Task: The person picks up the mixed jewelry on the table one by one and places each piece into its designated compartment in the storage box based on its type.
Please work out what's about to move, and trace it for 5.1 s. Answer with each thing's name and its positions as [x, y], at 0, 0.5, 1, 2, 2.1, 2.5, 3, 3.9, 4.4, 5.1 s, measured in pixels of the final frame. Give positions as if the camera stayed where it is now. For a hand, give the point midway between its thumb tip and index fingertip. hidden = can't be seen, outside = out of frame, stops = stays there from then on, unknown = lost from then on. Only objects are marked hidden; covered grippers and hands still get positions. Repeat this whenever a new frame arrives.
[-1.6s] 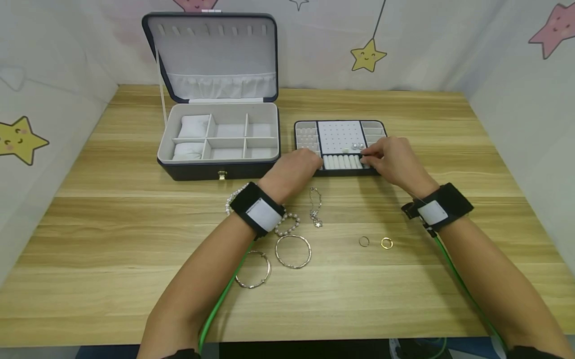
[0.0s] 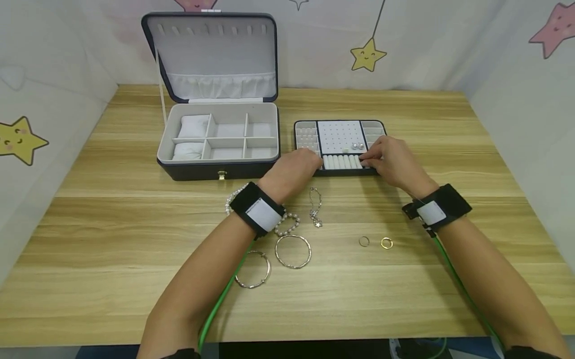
gold ring: [386, 242] [386, 242] [386, 242] [387, 242] [387, 242] [388, 242] [389, 239] [377, 208] [370, 185] [360, 159]
right hand: [356, 162] [358, 160] [366, 177] [379, 240] [381, 240] [382, 237] [384, 236] [371, 209] [366, 185] [355, 159]

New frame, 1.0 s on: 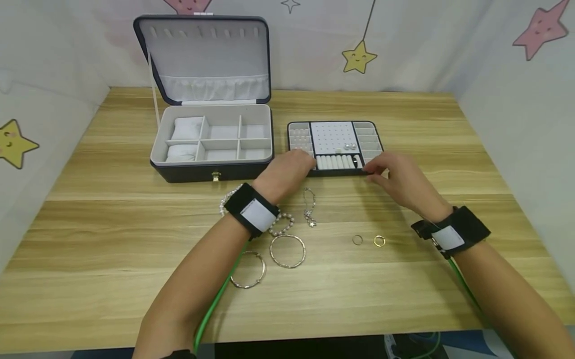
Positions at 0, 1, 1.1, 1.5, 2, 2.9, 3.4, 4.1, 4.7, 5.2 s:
gold ring: [379, 240] [379, 240] [379, 240] [380, 240] [381, 237] [369, 207] [362, 184] [352, 159] [348, 158] [347, 159]
right hand: [359, 176] [371, 238] [373, 239] [374, 236] [376, 234] [364, 208] [358, 185] [347, 159] [344, 158] [343, 160]

